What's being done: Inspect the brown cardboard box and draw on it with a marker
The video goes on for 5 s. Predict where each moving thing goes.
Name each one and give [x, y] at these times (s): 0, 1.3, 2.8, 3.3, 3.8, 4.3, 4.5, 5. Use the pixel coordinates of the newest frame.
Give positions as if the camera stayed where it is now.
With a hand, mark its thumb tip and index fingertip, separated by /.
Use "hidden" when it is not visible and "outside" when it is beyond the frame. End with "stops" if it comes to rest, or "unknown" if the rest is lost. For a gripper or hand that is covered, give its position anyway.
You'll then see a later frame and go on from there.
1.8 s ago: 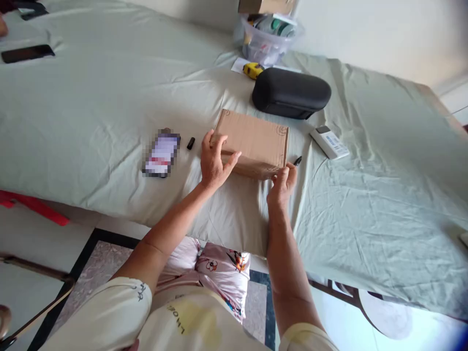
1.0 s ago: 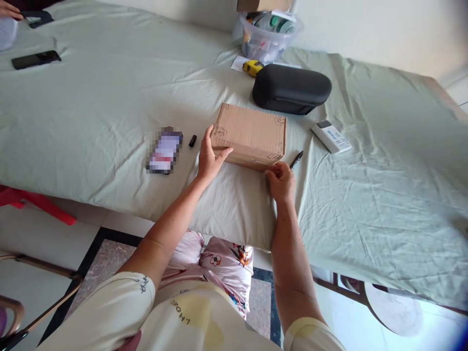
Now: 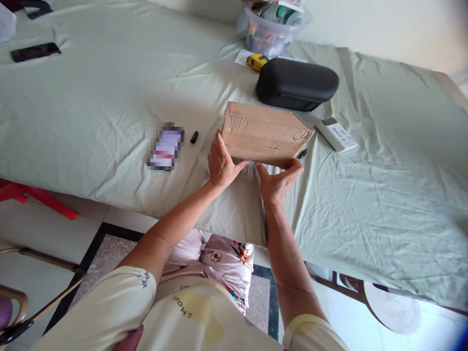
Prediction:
brown cardboard box: [265, 134] [263, 132] [266, 130] [258, 130] [256, 133] [255, 131] [255, 129] [268, 132]
left hand: [250, 159]/[216, 128] [218, 142]/[219, 142] [245, 151]/[237, 131] [254, 167]/[255, 147] [230, 150]/[235, 143] [221, 157]/[220, 143] [223, 153]/[222, 140] [249, 158]/[230, 129]
right hand: [256, 163]/[286, 159] [279, 164]/[280, 164] [269, 167]/[272, 166] [261, 167]/[256, 159] [283, 161]/[287, 150] [258, 172]/[258, 171] [255, 171]/[260, 167] [259, 166]/[278, 161]

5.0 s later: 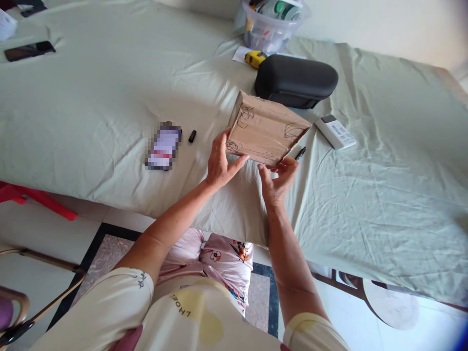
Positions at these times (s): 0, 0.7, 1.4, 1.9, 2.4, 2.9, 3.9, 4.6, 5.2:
brown cardboard box: [266, 130] [279, 124] [272, 104] [277, 107] [271, 109] [263, 115] [262, 132] [257, 132] [255, 130]
left hand: [247, 157]/[228, 127] [235, 150]/[233, 133] [235, 148]/[230, 132] [239, 151]/[230, 132] [249, 158]/[226, 127] [237, 149]/[225, 127] [245, 157]/[243, 138] [220, 136]/[218, 126] [232, 146]/[217, 134]
right hand: [257, 164]/[276, 159] [293, 168]/[291, 165] [266, 157]/[273, 150] [260, 160]/[276, 147] [255, 162]/[282, 145] [272, 160]/[277, 151] [262, 163]/[266, 145] [286, 158]/[291, 148] [268, 164]/[272, 164]

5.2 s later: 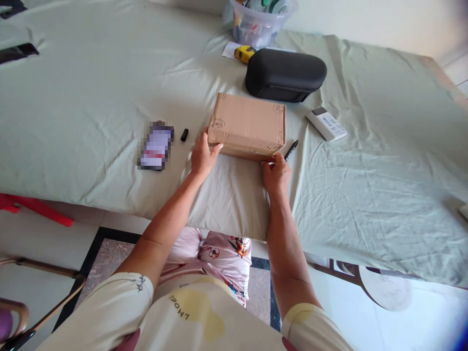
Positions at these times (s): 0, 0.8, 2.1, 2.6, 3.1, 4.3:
brown cardboard box: [247, 126] [248, 125] [255, 132] [254, 126] stops
left hand: [225, 143]/[209, 132] [232, 148]/[205, 124] [214, 138]/[212, 124] [211, 140]/[210, 134] [221, 146]/[207, 131] [239, 155]/[206, 122]
right hand: [261, 160]/[266, 159] [258, 156]/[273, 149] [294, 157]/[290, 146] [273, 154]/[275, 147] [256, 164]/[264, 161] [247, 159]/[276, 146]

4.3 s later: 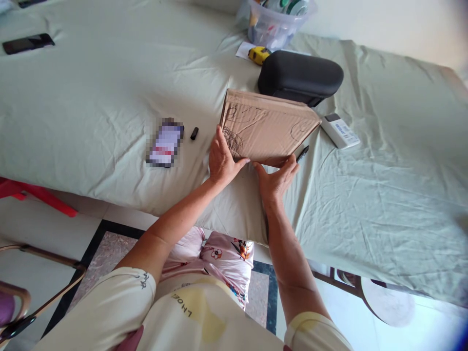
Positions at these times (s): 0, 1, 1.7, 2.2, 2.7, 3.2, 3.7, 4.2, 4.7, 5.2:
brown cardboard box: [268, 128] [260, 123] [263, 117] [267, 137] [263, 135] [260, 132] [259, 129] [260, 128] [263, 129] [259, 126]
left hand: [249, 156]/[218, 122] [245, 150]/[228, 126] [248, 153]/[237, 131] [247, 151]/[243, 136] [255, 155]/[242, 143] [242, 144]/[231, 131] [232, 160]/[227, 154] [238, 159]/[229, 153] [246, 160]/[230, 153] [237, 157]/[227, 152]
right hand: [256, 161]/[288, 150] [254, 161]/[254, 171] [268, 164]/[267, 157] [285, 164]/[294, 150] [273, 161]/[286, 151] [280, 158]/[278, 153] [268, 166]/[270, 164] [260, 164]/[270, 166] [254, 160]/[274, 164] [268, 164]/[268, 163]

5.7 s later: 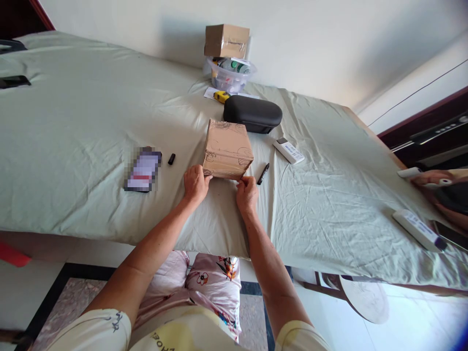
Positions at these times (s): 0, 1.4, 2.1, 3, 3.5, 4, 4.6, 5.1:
left hand: [207, 176]/[204, 174] [205, 176]/[204, 175] [217, 176]/[203, 174] [221, 181]/[208, 178] [222, 182]/[206, 178] [216, 179]/[203, 176] stops
right hand: [242, 183]/[241, 181] [238, 180]/[242, 182] [230, 181]/[243, 183] [235, 179]/[247, 184] [226, 183]/[245, 184] [229, 182]/[242, 184] [231, 182]/[240, 184] [224, 181]/[240, 183]

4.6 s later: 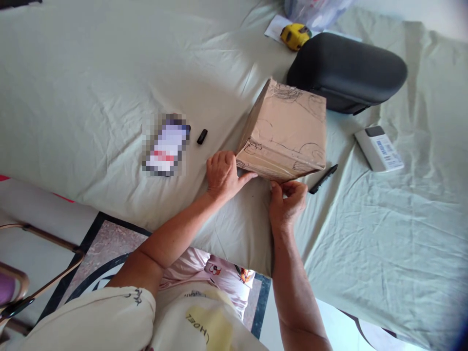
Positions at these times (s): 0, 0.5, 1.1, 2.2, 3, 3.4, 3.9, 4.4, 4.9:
brown cardboard box: [283, 132] [286, 133] [286, 132] [284, 135] [286, 136] [280, 132] [285, 136] [292, 134] [296, 130]
left hand: [254, 171]/[234, 163] [255, 171]/[235, 161] [255, 169]/[233, 157] [251, 173]/[239, 152] [256, 174]/[243, 154] [248, 171]/[237, 147] [257, 167]/[236, 125] [248, 159]/[243, 122] [266, 178]/[259, 134]
right hand: [274, 183]/[286, 188] [264, 178]/[287, 186] [268, 180]/[282, 186] [258, 179]/[284, 182] [262, 177]/[284, 181] [273, 183]/[282, 174] [269, 187]/[301, 164] [281, 185]/[298, 173] [294, 192]/[301, 182]

